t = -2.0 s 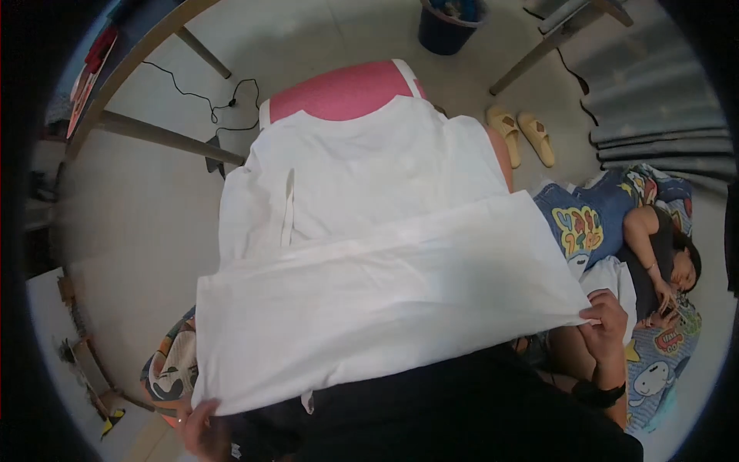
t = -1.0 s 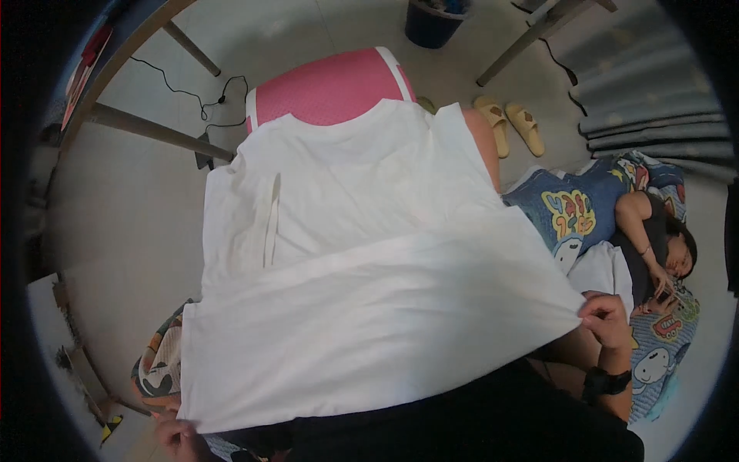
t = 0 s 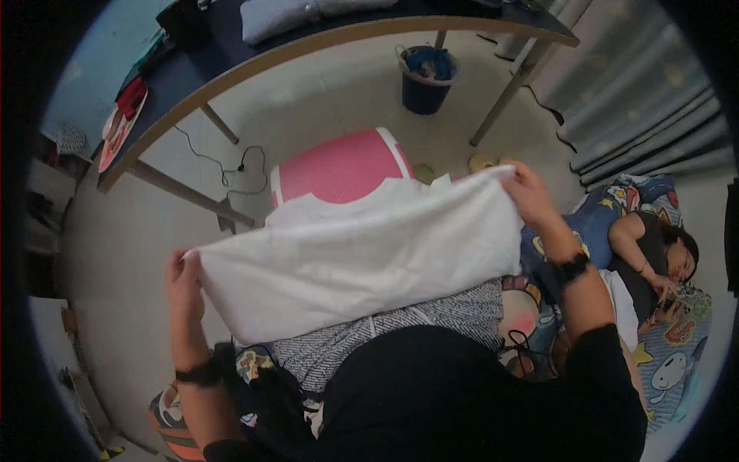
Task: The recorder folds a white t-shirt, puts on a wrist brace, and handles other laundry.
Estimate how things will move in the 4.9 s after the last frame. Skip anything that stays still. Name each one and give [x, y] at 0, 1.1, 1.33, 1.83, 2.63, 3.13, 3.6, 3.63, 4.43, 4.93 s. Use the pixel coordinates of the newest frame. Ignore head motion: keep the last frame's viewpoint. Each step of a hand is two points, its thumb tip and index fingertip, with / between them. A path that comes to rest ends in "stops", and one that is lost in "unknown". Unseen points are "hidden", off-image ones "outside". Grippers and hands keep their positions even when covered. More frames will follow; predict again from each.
white t-shirt: [364, 260] [344, 185] [338, 174] [335, 176] [363, 294] [373, 289] [359, 206] [357, 208] [351, 206] [345, 210]
left hand: [194, 254]/[195, 252] [259, 174]/[257, 166] [267, 168]/[257, 157] [269, 216]/[280, 217] [241, 338]/[217, 323] [278, 280]/[282, 259] [264, 199]/[262, 187] [264, 198]/[261, 186] [262, 191]/[257, 193] [245, 212]/[240, 219]
right hand: [501, 180]/[496, 170] [408, 133]/[410, 122] [402, 131]/[403, 116] [428, 185]/[415, 161] [499, 281]/[493, 260] [445, 224]/[431, 207] [434, 151]/[427, 139] [433, 152]/[425, 137] [430, 134]/[434, 136] [421, 143]/[421, 148]

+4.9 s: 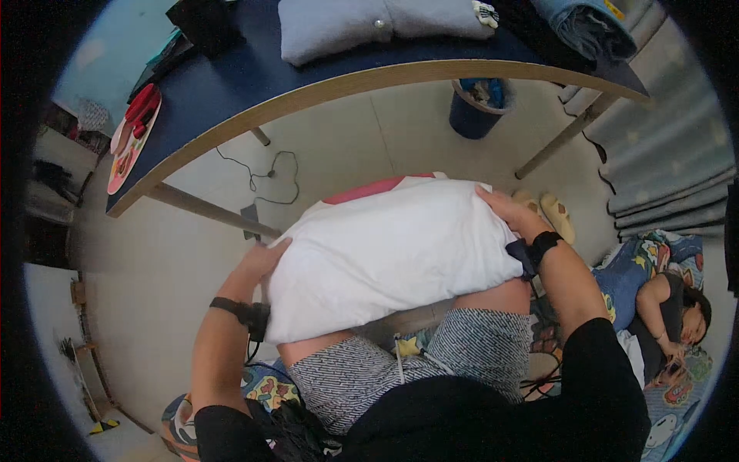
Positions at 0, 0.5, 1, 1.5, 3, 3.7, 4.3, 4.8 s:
white t-shirt: [390, 254] [386, 241] [402, 255] [405, 278] [395, 244] [394, 252] [388, 244] [386, 245]
left hand: [281, 240]/[274, 245] [266, 237]/[272, 234] [240, 320]/[235, 317] [316, 306]/[298, 285] [259, 293]/[261, 286] [306, 216]/[303, 208] [285, 213]/[284, 215] [302, 222]/[287, 206]
right hand: [479, 191]/[477, 193] [486, 187]/[479, 176] [553, 274]/[549, 265] [501, 291]/[500, 264] [525, 251]/[515, 246] [459, 197]/[458, 187] [480, 183]/[482, 186] [456, 208]/[460, 183]

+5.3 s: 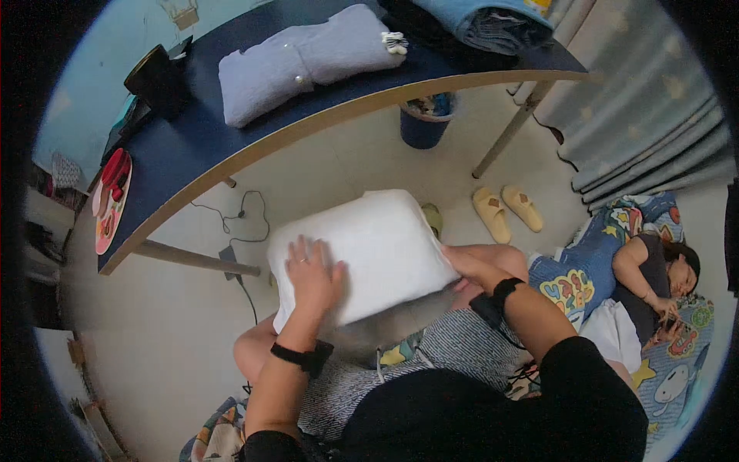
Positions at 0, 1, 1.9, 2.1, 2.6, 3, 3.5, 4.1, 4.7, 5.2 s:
white t-shirt: [360, 256] [379, 255] [337, 266] [336, 270] [380, 261] [345, 269] stops
left hand: [338, 266]/[318, 242] [454, 239]/[426, 215] [361, 259]/[353, 249] [398, 247]/[393, 229] [455, 220]/[436, 199] [376, 234]/[398, 219] [381, 234]/[378, 225] [390, 281]/[360, 270] [397, 288]/[380, 285] [399, 288]/[381, 284]
right hand: [440, 248]/[438, 255] [472, 254]/[471, 239] [401, 321]/[385, 298] [426, 294]/[423, 260] [488, 227]/[486, 208] [398, 259]/[396, 226] [389, 269]/[387, 237] [374, 240]/[368, 209] [363, 230]/[357, 207] [363, 229]/[358, 206]

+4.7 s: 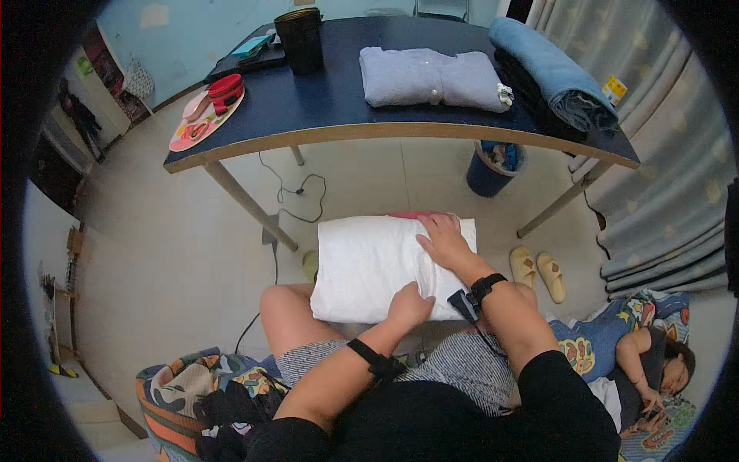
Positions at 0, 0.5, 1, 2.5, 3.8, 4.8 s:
left hand: [432, 298]/[416, 292] [433, 299]/[416, 292] [328, 267]/[314, 265] [414, 288]/[399, 284] [397, 289]/[392, 273] [388, 290]/[367, 265]
right hand: [421, 238]/[423, 217] [421, 238]/[424, 217] [420, 239]/[423, 215] [423, 231]/[428, 214] [412, 223]/[419, 217] [415, 242]/[427, 214]

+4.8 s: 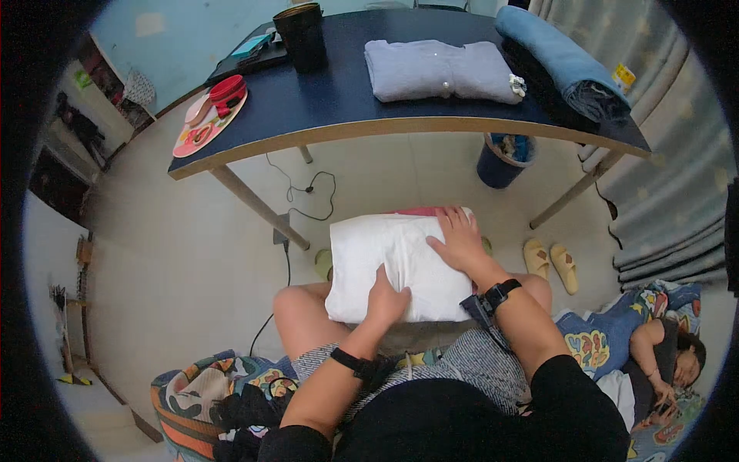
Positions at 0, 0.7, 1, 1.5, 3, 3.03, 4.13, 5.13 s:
white t-shirt: [398, 263] [403, 262] [404, 262] [399, 267] [435, 265] [432, 263] [421, 271] [426, 297]
left hand: [405, 288]/[383, 263] [427, 284]/[408, 261] [432, 289]/[407, 266] [346, 263]/[352, 271] [409, 242]/[390, 230] [412, 242]/[397, 233] [358, 280]/[355, 286] [405, 313]/[405, 302]
right hand: [431, 239]/[442, 210] [456, 220]/[469, 219] [452, 221]/[464, 204] [404, 290]/[399, 256] [471, 260]/[481, 239] [469, 257]/[480, 234] [458, 302]/[461, 281] [483, 290]/[482, 267]

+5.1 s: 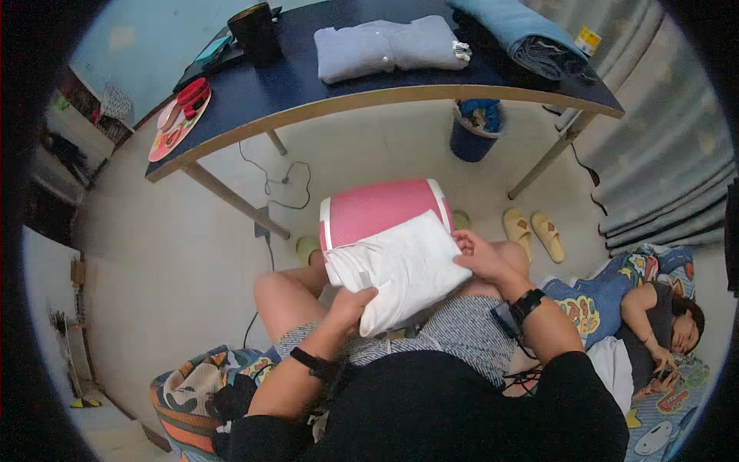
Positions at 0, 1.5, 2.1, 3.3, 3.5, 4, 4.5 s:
white t-shirt: [398, 271] [390, 47] [391, 35] [383, 36] stops
dark gray garment: hidden hidden hidden [262, 430] [263, 424] [192, 439] [112, 386]
left hand: [377, 288]/[377, 278] [332, 43]/[336, 40] [392, 68]/[370, 36] [274, 429]/[247, 424] [280, 426]/[260, 419] outside unknown
right hand: [455, 259]/[453, 237] [452, 35]/[456, 26] [415, 76]/[420, 42] [426, 222]/[425, 221] [423, 227]/[423, 227] [429, 215]/[422, 225] [423, 219]/[417, 226]

